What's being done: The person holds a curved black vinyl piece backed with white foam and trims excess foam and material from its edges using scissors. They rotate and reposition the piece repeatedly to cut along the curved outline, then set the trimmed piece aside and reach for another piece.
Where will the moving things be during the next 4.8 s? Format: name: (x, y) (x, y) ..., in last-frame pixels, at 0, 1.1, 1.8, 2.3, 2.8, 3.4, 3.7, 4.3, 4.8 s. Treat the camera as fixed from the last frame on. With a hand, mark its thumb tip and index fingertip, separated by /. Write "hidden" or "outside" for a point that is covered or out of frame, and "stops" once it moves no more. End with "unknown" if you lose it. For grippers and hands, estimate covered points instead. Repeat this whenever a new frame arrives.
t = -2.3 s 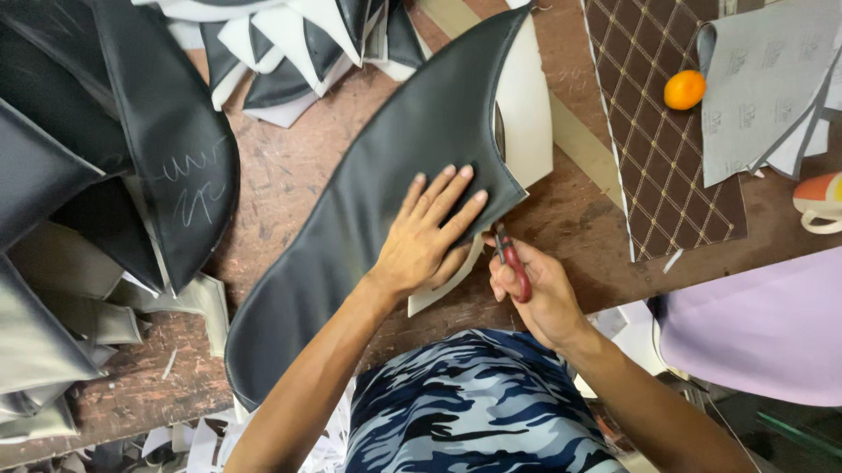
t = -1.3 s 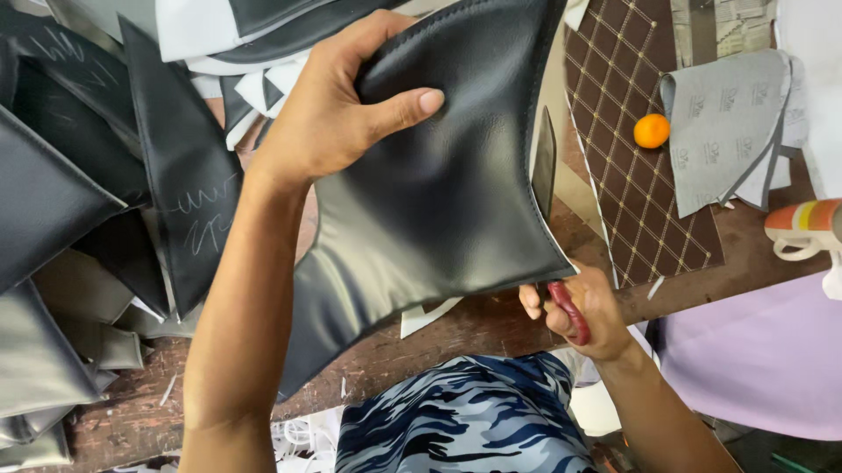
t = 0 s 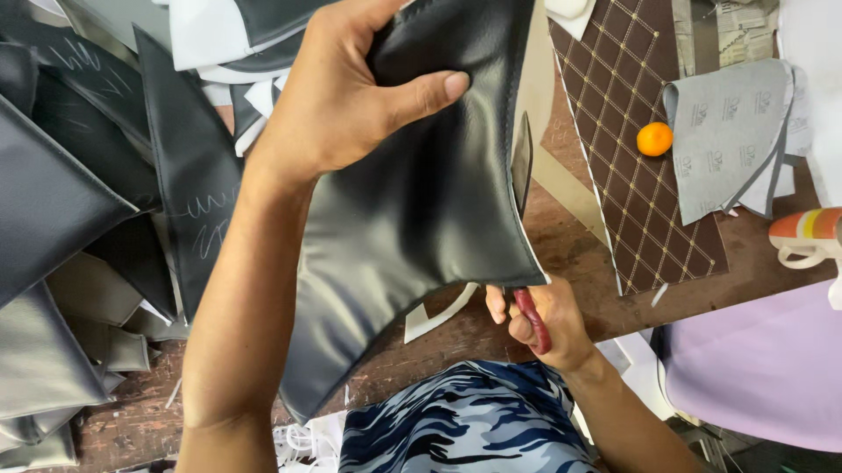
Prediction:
red-handled scissors: (521, 243) (518, 248) (519, 218) (532, 200) (562, 203) (588, 210) (560, 181) (602, 196) (669, 237)
curved black foam-backed vinyl piece: (408, 217) (419, 274) (416, 291) outside (165, 336) stops
curved black foam-backed vinyl piece: (270, 16) (270, 16) (270, 16) (270, 16) (270, 16) (270, 16) (270, 16) (270, 16) outside
bunch of white foam scraps: (432, 317) (432, 317) (432, 317) (432, 317) (432, 317) (297, 293) hidden hidden hidden
left hand: (462, 89)/(464, 5) (473, 177)/(472, 136) (441, 212)/(444, 162) (52, 155)/outside unknown
right hand: (517, 327)/(490, 291) (517, 309)/(496, 258) (526, 298)/(501, 257) (518, 266)/(515, 226) (550, 258)/(546, 230) (565, 266)/(568, 236) (541, 233)/(540, 208) (590, 241)/(576, 217) (653, 274)/(642, 255)

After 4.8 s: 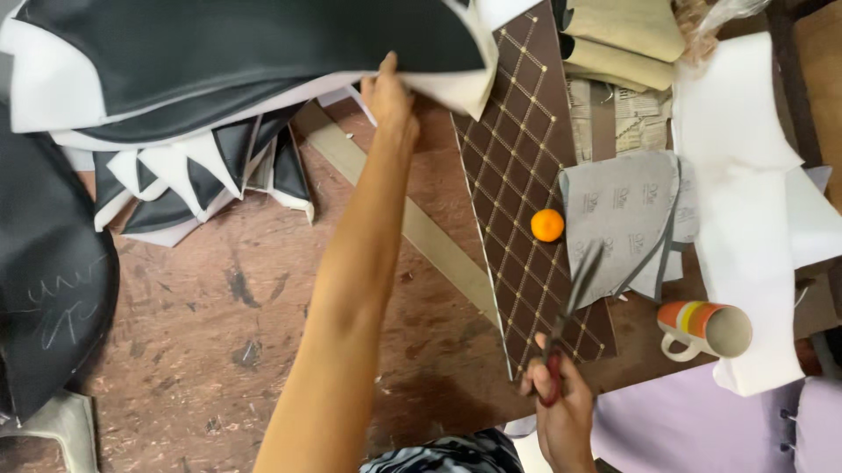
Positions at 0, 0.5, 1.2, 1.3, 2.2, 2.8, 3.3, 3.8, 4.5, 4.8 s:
red-handled scissors: (559, 328) (458, 308) (439, 332) (438, 332) (436, 342) (423, 352) (413, 358) (401, 364) (384, 371) (393, 374)
curved black foam-backed vinyl piece: (257, 46) (232, 178) (292, 216) (291, 214) (284, 226) (280, 255) (271, 272) (262, 283) (253, 296) (254, 298)
left hand: (389, 27)/(384, 34) (325, 263)/(333, 243) (384, 248)/(369, 230) (383, 247)/(368, 228) (376, 269)/(360, 246) (363, 315)/(356, 292) (352, 336)/(348, 310) (339, 357)/(337, 331) (322, 382)/(322, 350) (330, 368)/(325, 340)
right hand: (539, 369)/(537, 340) (470, 345)/(447, 324) (442, 392)/(423, 352) (444, 392)/(421, 353) (451, 401)/(423, 362) (455, 398)/(417, 383) (448, 399)/(406, 389) (440, 400)/(400, 397) (426, 412)/(392, 406) (422, 433)/(394, 413)

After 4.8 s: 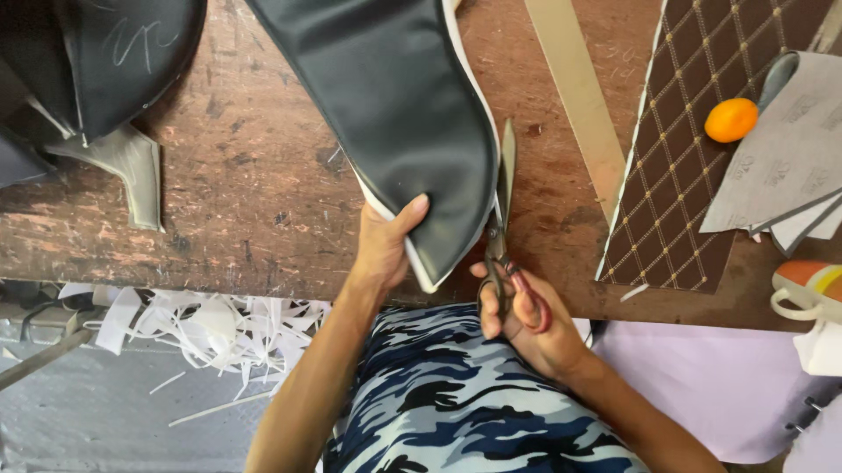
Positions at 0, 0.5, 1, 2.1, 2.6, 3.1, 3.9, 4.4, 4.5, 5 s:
red-handled scissors: (497, 230) (510, 239) (479, 259) (466, 228) (466, 227) (466, 213) (457, 203) (452, 188) (452, 187) (446, 176)
curved black foam-backed vinyl piece: (382, 79) (381, 54) (355, 72) (351, 90) (356, 101) (361, 112) (363, 134) (364, 143) (364, 144) (362, 155)
left hand: (425, 203)/(421, 173) (453, 181)/(441, 155) (404, 212)/(400, 184) (386, 242)/(383, 211) (386, 259)/(386, 229) (390, 277)/(391, 245) (386, 311)/(391, 277) (383, 326)/(384, 286) (383, 327)/(385, 288) (376, 342)/(382, 302)
right hand: (525, 297)/(477, 272) (524, 310)/(481, 270) (527, 303)/(464, 302) (504, 258)/(455, 270) (500, 261)/(456, 264) (491, 248)/(456, 250) (472, 241)/(438, 241) (474, 224)/(435, 214) (473, 228)/(435, 218) (464, 216)/(436, 217)

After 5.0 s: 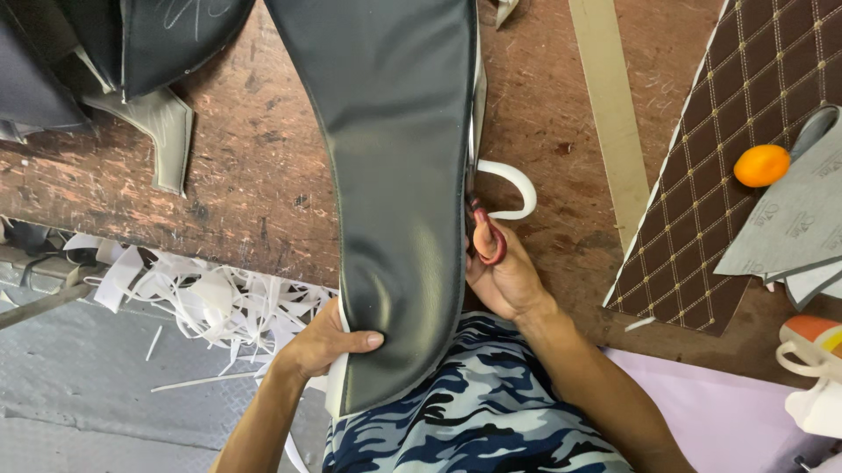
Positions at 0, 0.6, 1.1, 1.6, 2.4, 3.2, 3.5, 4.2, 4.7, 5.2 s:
red-handled scissors: (474, 184) (463, 171) (458, 162) (451, 151) (444, 146) (441, 130) (442, 128) (439, 128) (436, 132) (468, 189)
curved black foam-backed vinyl piece: (392, 151) (385, 160) (382, 163) (373, 169) (361, 177) (353, 189) (350, 191) (334, 202) (330, 207) (298, 150)
left hand: (379, 338)/(390, 299) (355, 355)/(367, 308) (343, 367)/(356, 312) (325, 375)/(342, 325) (299, 388)/(320, 346) (276, 394)/(290, 351) (272, 395)/(283, 344) (250, 400)/(263, 370) (230, 391)/(243, 362) (333, 230)/(286, 159)
right hand: (486, 226)/(458, 223) (480, 218)/(458, 227) (477, 203)/(456, 205) (475, 189)/(450, 197) (476, 190)/(430, 183) (473, 178)/(431, 169) (478, 170)/(433, 165) (470, 175)/(434, 167) (463, 177)/(431, 173) (470, 250)/(449, 227)

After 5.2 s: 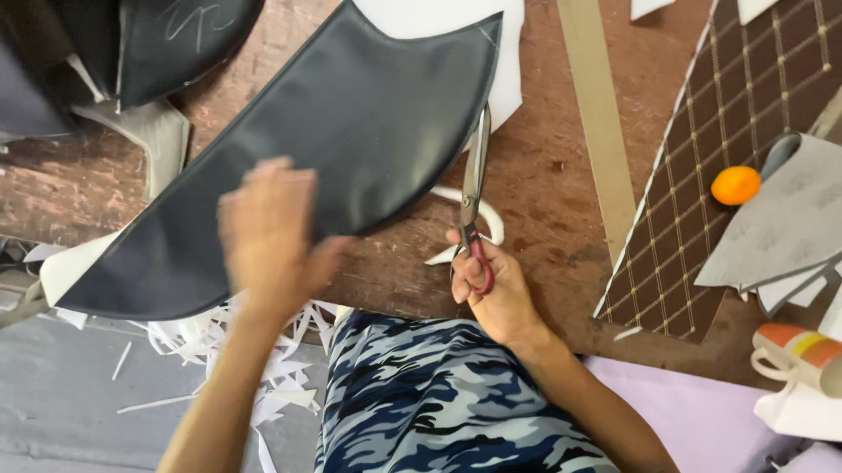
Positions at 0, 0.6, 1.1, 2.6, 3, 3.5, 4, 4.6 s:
red-handled scissors: (470, 204) (490, 178) (495, 180) (614, 202) (513, 242) (527, 261) (529, 271) (527, 291)
curved black foam-backed vinyl piece: (303, 164) (320, 166) (330, 166) (629, 38) (378, 40) (404, 75) (401, 72) (398, 88)
left hand: (335, 243)/(292, 173) (405, 209)/(420, 158) (408, 218)/(427, 171) outside (363, 141)/(320, 124) (442, 168)/(432, 167) (473, 155)/(452, 129) (470, 165)/(453, 141)
right hand: (472, 263)/(450, 240) (491, 233)/(462, 210) (501, 234)/(469, 209) (589, 301)/(555, 231) (500, 307)/(493, 272) (509, 331)/(504, 288) (545, 330)/(508, 292) (569, 345)/(509, 318)

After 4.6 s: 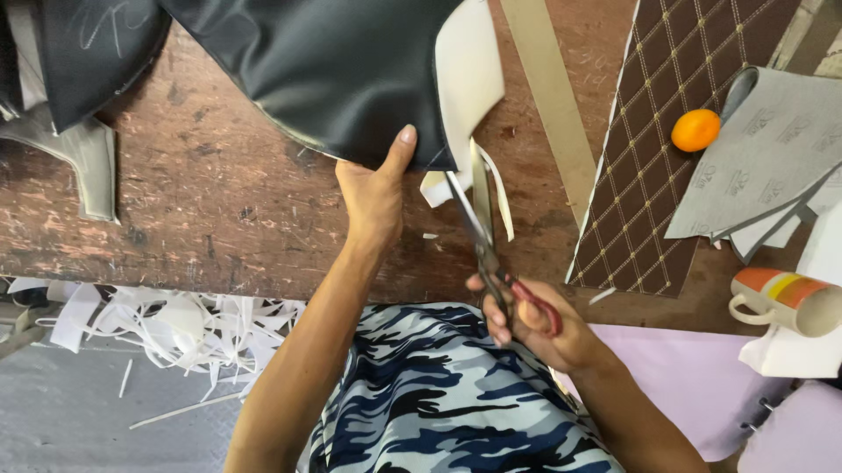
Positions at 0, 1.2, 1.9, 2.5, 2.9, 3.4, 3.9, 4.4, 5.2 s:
red-handled scissors: (484, 256) (476, 219) (479, 219) (480, 220) (486, 228) (494, 229) (522, 211) (553, 180) (558, 145)
curved black foam-backed vinyl piece: (322, 59) (340, 74) (323, 62) (322, 73) (324, 76) (333, 67) (349, 55) (396, 104) (381, 122)
left hand: (410, 133)/(393, 111) (441, 192)/(440, 216) (405, 196)/(445, 144) (411, 222)/(450, 172) (417, 232)/(457, 177) (422, 235)/(463, 168) (502, 140)/(501, 41) (517, 81)/(492, 55) (509, 107)/(499, 88)
right hand: (527, 305)/(472, 286) (497, 265)/(464, 248) (511, 251)/(465, 244) (501, 242)/(473, 250) (495, 244)/(469, 252) (513, 257)/(480, 258) (499, 278)/(496, 233) (548, 282)/(527, 239) (521, 271)/(507, 234)

